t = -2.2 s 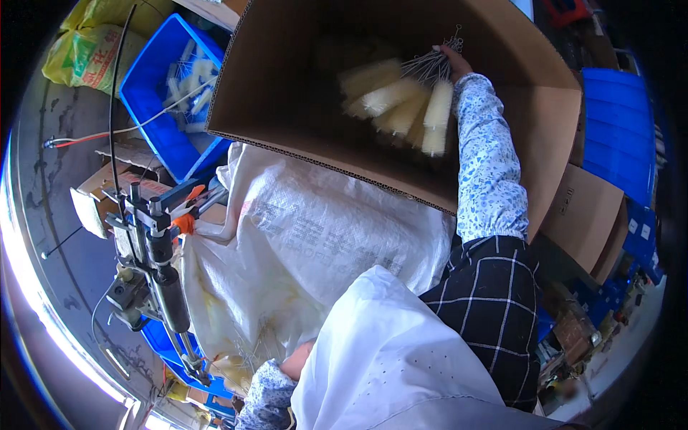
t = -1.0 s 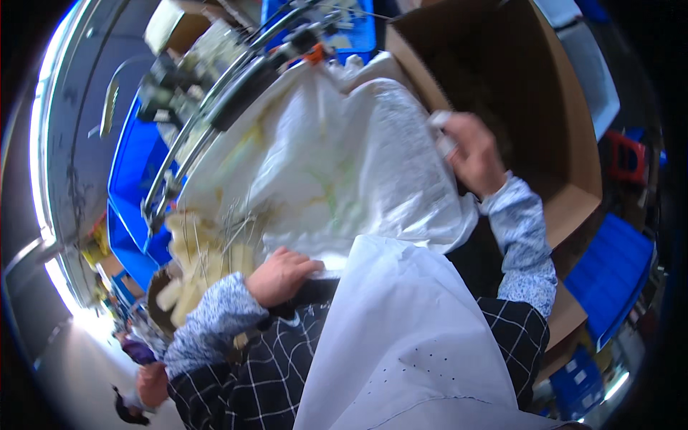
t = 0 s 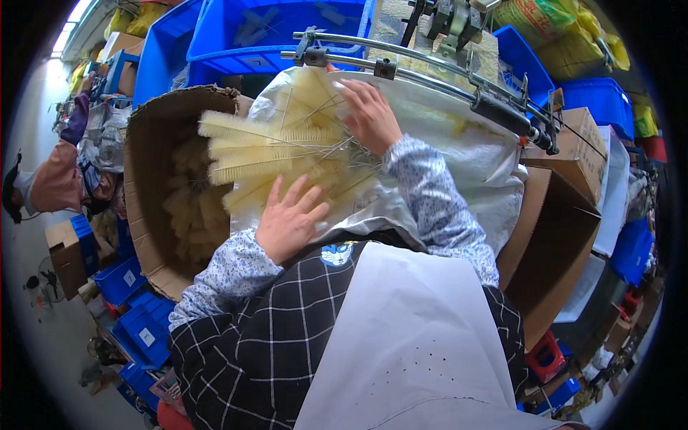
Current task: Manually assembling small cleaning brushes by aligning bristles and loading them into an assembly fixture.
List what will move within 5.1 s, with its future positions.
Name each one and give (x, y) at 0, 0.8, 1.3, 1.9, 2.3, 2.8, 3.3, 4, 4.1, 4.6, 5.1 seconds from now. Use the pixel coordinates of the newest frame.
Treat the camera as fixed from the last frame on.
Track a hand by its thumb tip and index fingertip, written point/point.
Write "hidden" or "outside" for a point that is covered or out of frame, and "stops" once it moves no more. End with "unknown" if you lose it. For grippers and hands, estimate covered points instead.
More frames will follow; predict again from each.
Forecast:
sliding metal carriage with black grip: (501, 114) (501, 114) (501, 114) (501, 114) (501, 114) (495, 111) (448, 91) (486, 110) (492, 112) (490, 107) (490, 107)
yellow wire-stem bottle brush: (312, 91) (301, 93) (305, 13) (490, 65) (486, 59) (492, 57) (453, 40) (484, 53) (491, 55) (478, 86) (438, 163)
yellow wire-stem bottle brush: hidden hidden (305, 202) (293, 175) (305, 171) (297, 161) (306, 162) (306, 149) (321, 141) (369, 154) (488, 66)
yellow wire-stem bottle brush: hidden hidden hidden hidden hidden hidden hidden hidden hidden (251, 126) (262, 136)
left hand: (315, 226)/(326, 209) (284, 231)/(302, 218) (267, 229)/(276, 206) (252, 181)/(251, 134) (267, 173)/(272, 132) (260, 167)/(267, 124) (264, 162)/(272, 120) (257, 133)/(269, 93) (273, 120)/(286, 82) (339, 138)/(352, 101) (251, 182)/(255, 145)
right hand: (352, 113)/(347, 90) (325, 119)/(317, 93) (283, 44)/(288, 12) (502, 77)/(496, 63) (499, 72)/(492, 57) (513, 90)/(529, 74) (477, 66)/(485, 55) (514, 82)/(520, 72) (528, 79)/(532, 72) (509, 167)/(501, 141) (504, 81)/(499, 66)

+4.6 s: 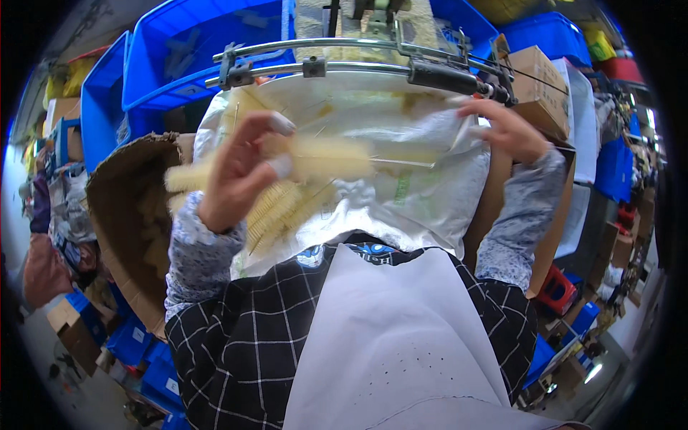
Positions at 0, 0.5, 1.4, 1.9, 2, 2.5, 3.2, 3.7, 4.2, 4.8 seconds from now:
sliding metal carriage with black grip: (442, 76) (442, 76) (438, 78) (376, 69) (359, 68) (440, 78) (456, 81) (448, 79) stops
yellow wire-stem bottle brush: (425, 60) (394, 161) (394, 161) (394, 161) (394, 161) (394, 161) hidden hidden hidden hidden
yellow wire-stem bottle brush: (326, 158) (433, 33) (424, 22) (368, 14) (354, 13) (426, 22) (447, 25) (426, 83) (391, 165) (391, 165)
yellow wire-stem bottle brush: (193, 177) (213, 173) (185, 214) (205, 200) (212, 202) (204, 192) (275, 164) (352, 158) (429, 28) (427, 21)
yellow wire-stem bottle brush: hidden hidden hidden hidden hidden hidden hidden (202, 172) (221, 169) (194, 172)
left hand: (284, 162)/(288, 120) (217, 218)/(210, 182) (129, 251)/(105, 207) (147, 218)/(129, 183) (155, 217)/(135, 180) (137, 217)/(127, 176) (212, 163)/(207, 132) (292, 173)/(291, 137) (199, 186)/(188, 161) (159, 188)/(151, 163)
right hand: (475, 137)/(461, 111) (453, 46)/(444, 31) (458, 45)/(468, 27) (407, 33)/(412, 20) (391, 31)/(398, 17) (461, 45)/(467, 32) (500, 49)/(496, 42) (421, 157)/(396, 140) (447, 42)/(438, 27) (446, 33)/(432, 19)

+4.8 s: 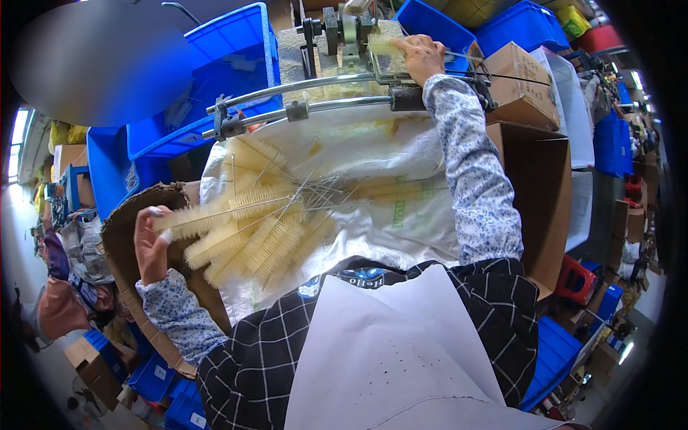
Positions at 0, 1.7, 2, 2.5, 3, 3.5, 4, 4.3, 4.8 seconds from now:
sliding metal carriage with black grip: (416, 99) (429, 97) (411, 98) (411, 98) (411, 98) (411, 98) (381, 100) (338, 103) (417, 97)
yellow wire-stem bottle brush: (391, 45) (406, 43) (413, 159) (376, 188) stops
yellow wire-stem bottle brush: (199, 219) (238, 202) (282, 196) (400, 55) (388, 51) (387, 45) (363, 46) (325, 50) (393, 43)
yellow wire-stem bottle brush: hidden hidden hidden (223, 239) (215, 241) (199, 234) (179, 245) (192, 230) (188, 239)
left hand: (170, 235)/(160, 213) (178, 217)/(170, 179) (230, 205)/(223, 168) (219, 249)/(201, 214) (198, 265)/(190, 241) (163, 258)/(150, 229) (139, 266)/(127, 238) (151, 252)/(142, 219) (147, 255)/(136, 227)
right hand: (410, 53)/(395, 42) (445, 48)/(443, 40) (461, 132)/(444, 113) (414, 68)/(402, 56) (401, 59)/(391, 47) (410, 53)/(403, 35) (397, 59)/(401, 45) (363, 59)/(366, 46) (431, 57)/(434, 45)

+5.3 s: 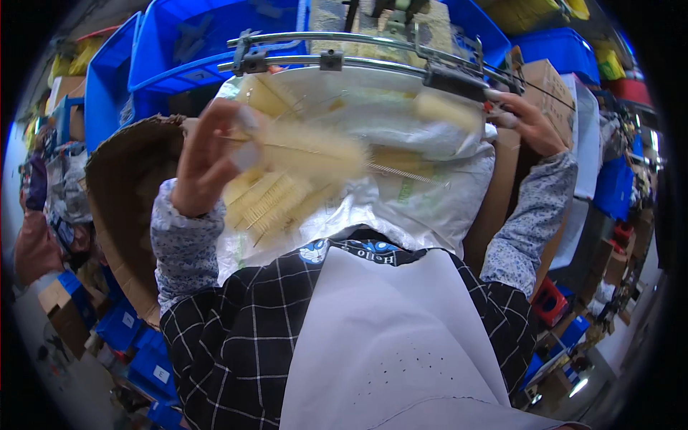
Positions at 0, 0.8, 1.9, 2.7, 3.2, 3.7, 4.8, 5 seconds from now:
sliding metal carriage with black grip: (455, 83) (455, 83) (433, 78) (450, 83) (457, 85) (457, 85) (447, 83) (443, 81)
yellow wire-stem bottle brush: (448, 111) (400, 163) (400, 163) (400, 163) (400, 163) hidden hidden hidden
yellow wire-stem bottle brush: (310, 152) (437, 30) (425, 21) (438, 25) (465, 87) (393, 169) stops
yellow wire-stem bottle brush: hidden (223, 205) (217, 179) (213, 178) (306, 166) (438, 43) (443, 26) (439, 25)
yellow wire-stem bottle brush: hidden hidden hidden hidden hidden (293, 196) (215, 178) (203, 177)
left hand: (249, 158)/(251, 113) (212, 233)/(203, 196) (171, 209)/(150, 172) (166, 207)/(145, 177) (246, 172)/(241, 137) (288, 218)/(291, 180) (184, 194)/(168, 153) (165, 186)/(142, 148)
right hand: (501, 115)/(490, 98) (454, 46)/(447, 31) (454, 47)/(461, 35) (468, 49)/(472, 39) (511, 109)/(503, 94) (444, 69)/(432, 54) (473, 55)/(485, 38) (467, 51)/(475, 39)

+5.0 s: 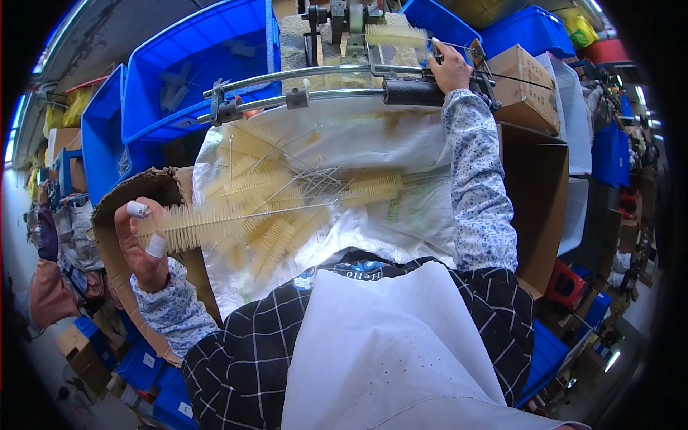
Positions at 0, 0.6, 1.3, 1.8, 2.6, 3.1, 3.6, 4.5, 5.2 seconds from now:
sliding metal carriage with black grip: (413, 91) (360, 92) (430, 93) (424, 94) (424, 94) (424, 94) (389, 92) (427, 92) (421, 93)
yellow wire-stem bottle brush: (397, 37) (346, 35) (422, 48) (413, 84) (378, 202) (378, 202) (378, 202) hidden hidden
yellow wire-stem bottle brush: (193, 226) (206, 222) (261, 213) (312, 197) (401, 43) (405, 39) (376, 34) (407, 37) (400, 135)
yellow wire-stem bottle brush: hidden hidden hidden hidden (246, 234) (254, 243) (268, 268) (266, 233) (351, 213)
left hand: (162, 237)/(138, 206) (176, 237)/(153, 211) (224, 225)/(212, 187) (307, 240)/(287, 198) (224, 278)/(235, 260) (223, 281)/(231, 267) (240, 298)/(228, 277) (235, 260)/(223, 242) (322, 234)/(323, 211)
right hand: (429, 56)/(435, 42) (384, 52)/(388, 39) (468, 61)/(463, 56) (352, 180)/(336, 168) (418, 54)/(410, 41) (427, 50)/(428, 30) (408, 54)/(413, 39) (444, 47)/(448, 38) (442, 177)/(419, 157)

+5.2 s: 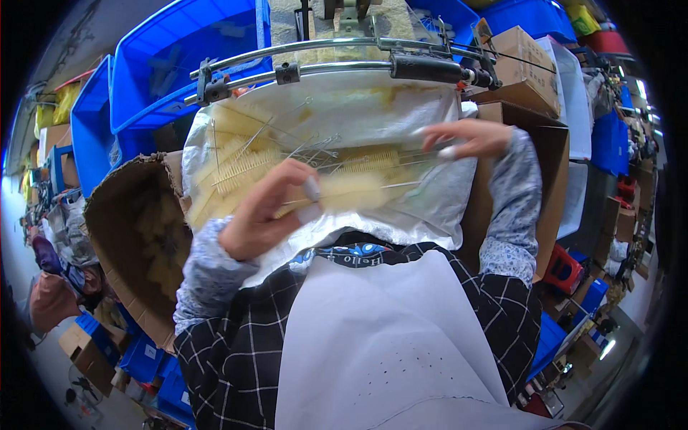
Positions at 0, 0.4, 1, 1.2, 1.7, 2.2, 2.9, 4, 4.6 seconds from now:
sliding metal carriage with black grip: (425, 69) (425, 69) (425, 69) (425, 69) (425, 69) (386, 66) (408, 68) (421, 69) (421, 69)
yellow wire-stem bottle brush: (398, 111) (386, 195) (386, 195) (386, 195) (386, 195) (386, 195) (386, 195) hidden hidden
yellow wire-stem bottle brush: (346, 193) (400, 27) (397, 17) (397, 19) (394, 13) (371, 10) (391, 12) (385, 195) (385, 195)
yellow wire-stem bottle brush: hidden hidden hidden hidden (287, 216) (217, 224) (247, 218) (404, 27) (398, 17)
left hand: (314, 217)/(315, 192) (294, 230)/(303, 198) (293, 235)/(301, 203) (291, 239)/(299, 207) (288, 244)/(297, 213) (208, 251)/(182, 224) (225, 242)/(205, 217) (292, 241)/(290, 214) (255, 258)/(258, 221)
right hand: (443, 156)/(419, 134) (430, 42)/(418, 30) (423, 29)/(413, 15) (422, 30)/(413, 16) (421, 21)/(419, 2) (407, 29)/(411, 15) (425, 30)/(429, 17) (426, 39)/(414, 27) (417, 31)/(407, 15)

